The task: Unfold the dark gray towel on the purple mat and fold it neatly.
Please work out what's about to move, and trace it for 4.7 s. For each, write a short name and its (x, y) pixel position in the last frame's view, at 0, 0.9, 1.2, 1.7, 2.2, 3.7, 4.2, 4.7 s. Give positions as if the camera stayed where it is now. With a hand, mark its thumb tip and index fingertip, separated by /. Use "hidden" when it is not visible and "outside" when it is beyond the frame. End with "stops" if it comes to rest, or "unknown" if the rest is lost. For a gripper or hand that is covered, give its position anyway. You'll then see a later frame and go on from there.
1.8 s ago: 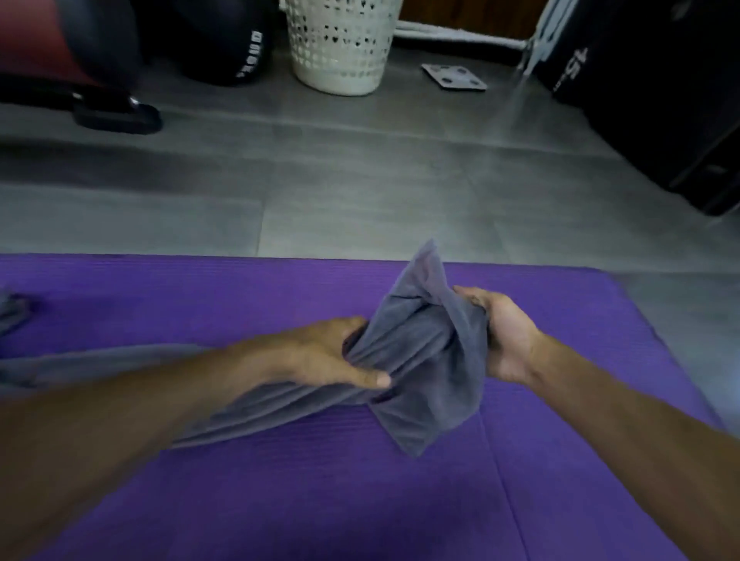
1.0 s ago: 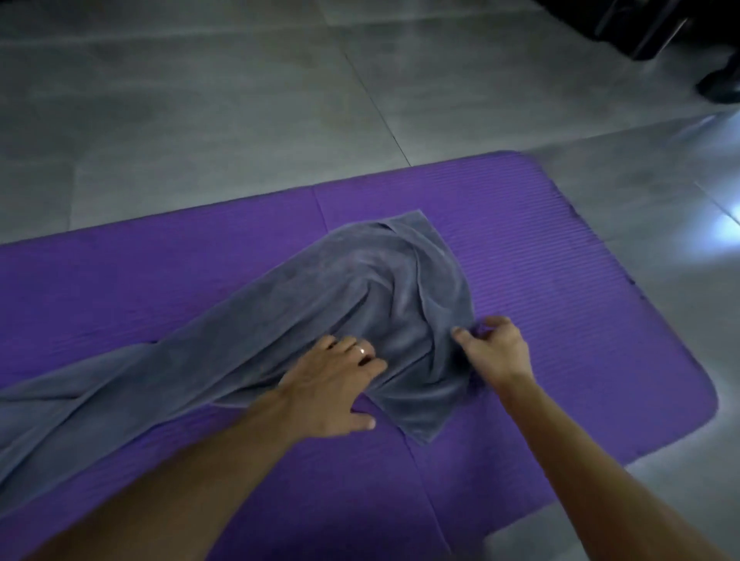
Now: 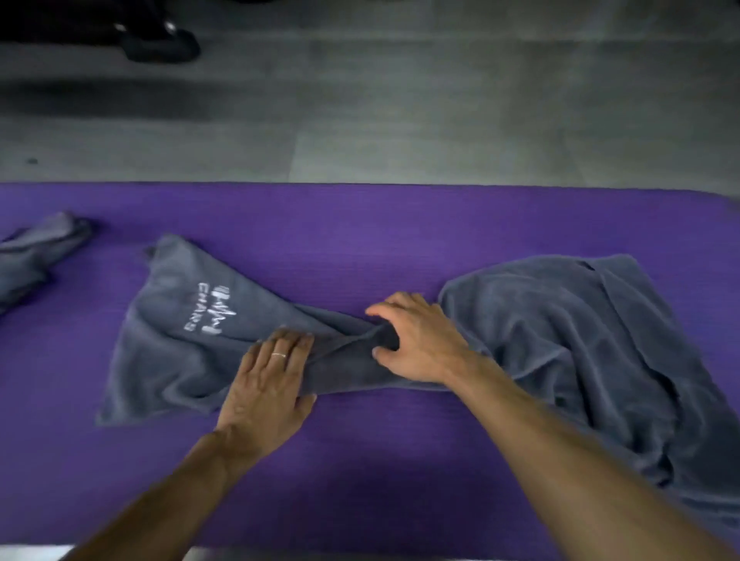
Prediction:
dark gray towel with white logo: (382, 353) (377, 328) (365, 318) (252, 314) (212, 354) (255, 332) (256, 332) (300, 339)
left hand: (306, 407)/(303, 347) (190, 276)/(208, 230) (186, 267)/(180, 250) (49, 400)/(33, 385) (25, 412)/(17, 403) (134, 221)/(144, 210) (123, 227)/(122, 204) (282, 238)/(288, 226)
right hand: (371, 346)/(365, 304) (292, 263)/(258, 223) (258, 276)/(247, 265) (177, 190)/(179, 192) (93, 309)/(93, 296) (225, 230)/(227, 231) (206, 215)/(205, 212) (372, 261)/(374, 249)

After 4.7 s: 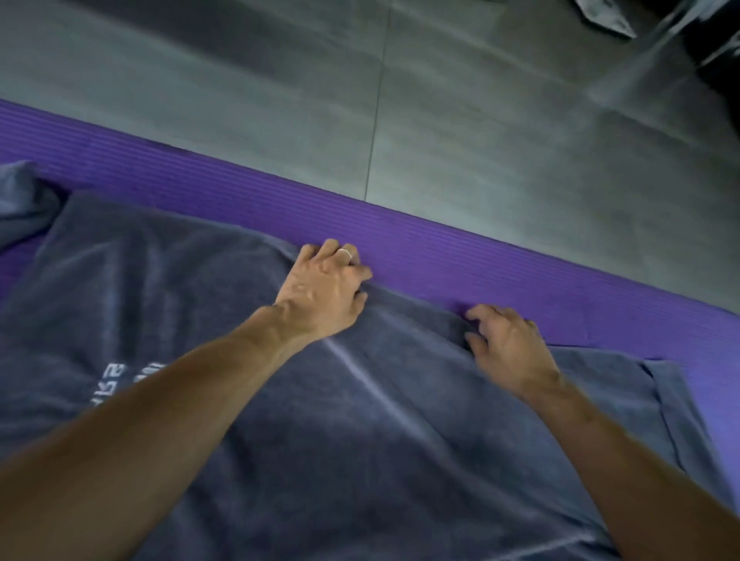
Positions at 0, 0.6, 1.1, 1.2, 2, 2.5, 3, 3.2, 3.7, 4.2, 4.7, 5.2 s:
dark gray towel with white logo: (370, 428) (393, 420) (434, 423) (426, 424) (445, 480) (447, 465) (435, 449) (455, 465) (411, 500) (501, 560) (572, 559) (579, 479)
left hand: (368, 287)/(369, 267) (387, 278)/(396, 257) outside outside outside outside outside outside outside outside outside (689, 487)/(691, 486)
right hand: (469, 338)/(468, 320) (487, 290)/(485, 288) outside outside outside outside outside outside outside outside outside outside

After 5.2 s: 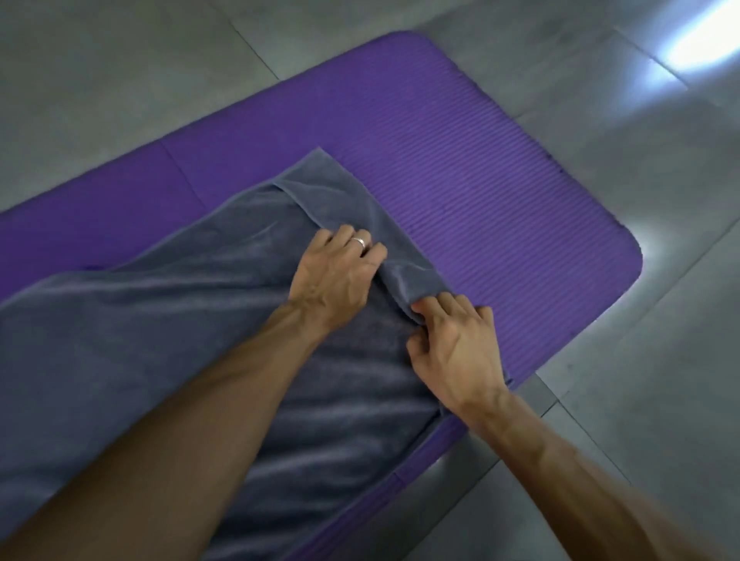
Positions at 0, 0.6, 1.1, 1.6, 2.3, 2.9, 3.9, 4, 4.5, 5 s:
dark gray towel with white logo: (139, 393) (254, 405) (310, 330) (303, 330) (220, 334) (144, 398) (211, 393) (211, 393) (211, 393) (198, 371)
left hand: (355, 268)/(366, 262) (338, 188)/(365, 168) (375, 127)/(383, 108) (418, 194)/(418, 144) (444, 358)/(447, 314) (378, 411)/(365, 355) (226, 234)/(196, 199) (216, 246)/(187, 208) outside outside
right hand: (420, 334)/(419, 316) (451, 320)/(459, 316) (499, 254)/(520, 253) (428, 271)/(448, 239) (540, 310)/(530, 299) (459, 336)/(468, 345) (245, 208)/(239, 183) (250, 210)/(245, 174) (52, 340)/(44, 286) outside

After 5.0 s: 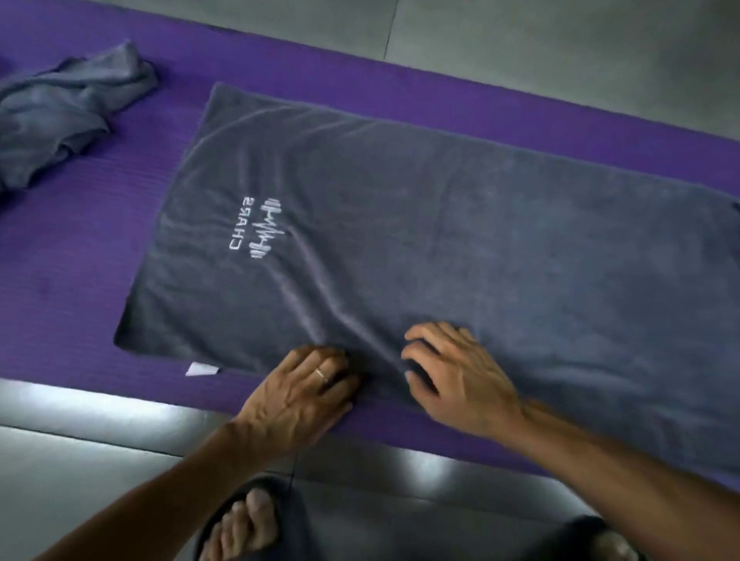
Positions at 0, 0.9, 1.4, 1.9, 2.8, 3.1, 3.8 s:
dark gray towel with white logo: (486, 278) (442, 267) (442, 267) (442, 267) (442, 267) (442, 267) (510, 287)
left hand: (352, 396)/(358, 374) (193, 402)/(182, 354) (168, 339)/(125, 301) (227, 250)/(197, 208) (499, 293)/(496, 255) (736, 355)/(714, 324) outside
right hand: (413, 375)/(413, 363) (219, 397)/(236, 338) (200, 289)/(208, 244) (216, 146)/(233, 105) (574, 205)/(574, 171) outside outside

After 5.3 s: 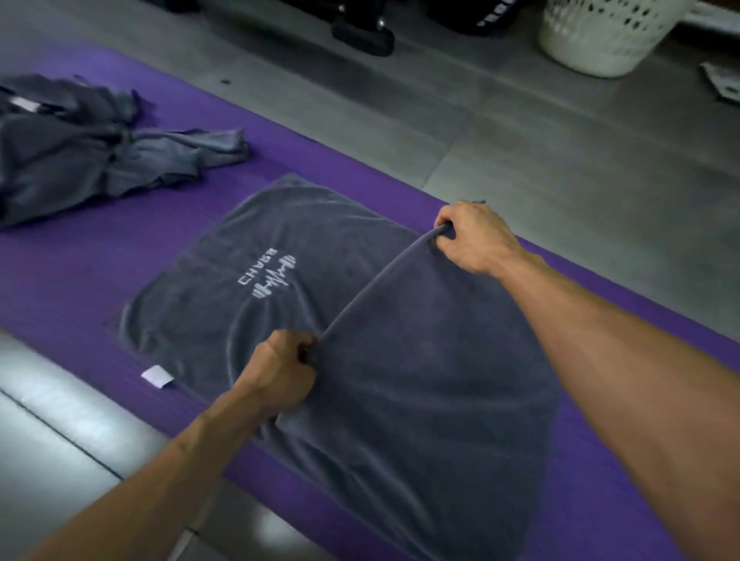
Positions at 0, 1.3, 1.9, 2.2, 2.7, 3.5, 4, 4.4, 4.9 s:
dark gray towel with white logo: (387, 359) (340, 314) (340, 314) (340, 314) (341, 308) (339, 312) (339, 312) (339, 312) (307, 303)
left hand: (296, 372)/(317, 368) (226, 292)/(220, 262) (287, 338)/(280, 299) (314, 409)/(317, 379) (327, 476)/(338, 459) (438, 489)/(411, 422) (436, 390)/(400, 341) (438, 463)/(425, 440) (328, 375)/(339, 368)
right hand: (439, 236)/(435, 234) (255, 224)/(265, 196) (356, 254)/(368, 227) (355, 383)/(363, 368) (373, 511)/(375, 499) (466, 344)/(475, 310) (477, 280)/(483, 254) (490, 338)/(480, 307) (462, 285)/(460, 283)

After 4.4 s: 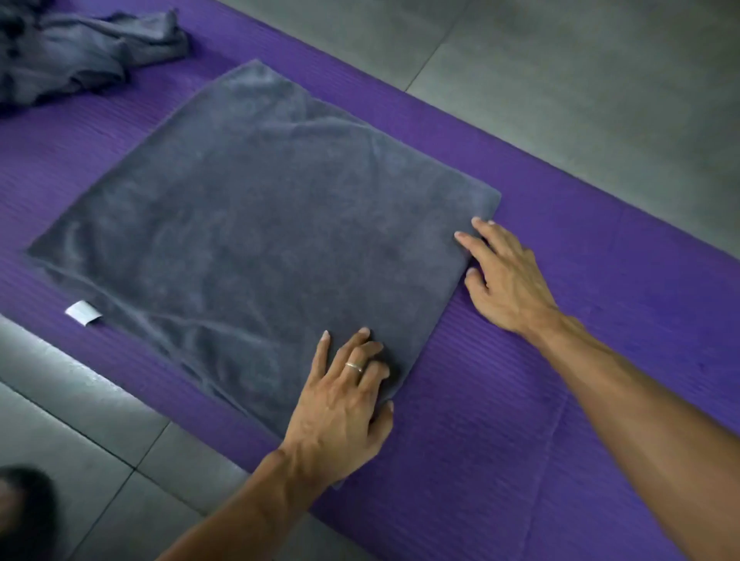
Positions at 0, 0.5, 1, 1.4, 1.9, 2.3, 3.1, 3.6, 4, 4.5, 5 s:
dark gray towel with white logo: (277, 243) (240, 228) (194, 209) (177, 211) (196, 191) (196, 191) (196, 191) (196, 176) (271, 231) (279, 216) (287, 218)
left hand: (395, 405)/(385, 381) (270, 311)/(285, 304) (110, 207)/(120, 208) (61, 187)/(75, 190) (174, 187)/(168, 161) (204, 207)/(173, 165) (258, 260)/(239, 214) (189, 216)/(196, 231) (230, 279)/(235, 278) (156, 205)/(186, 183) (187, 204)/(200, 182)
right hand: (471, 271)/(463, 236) (440, 208)/(439, 206) (279, 83)/(285, 89) (216, 71)/(224, 75) (179, 144)/(180, 116) (199, 107)/(214, 87) (339, 144)/(349, 116) (320, 177)/(305, 158) (400, 253)/(396, 257) (368, 147)/(367, 152) (352, 158)/(354, 151)

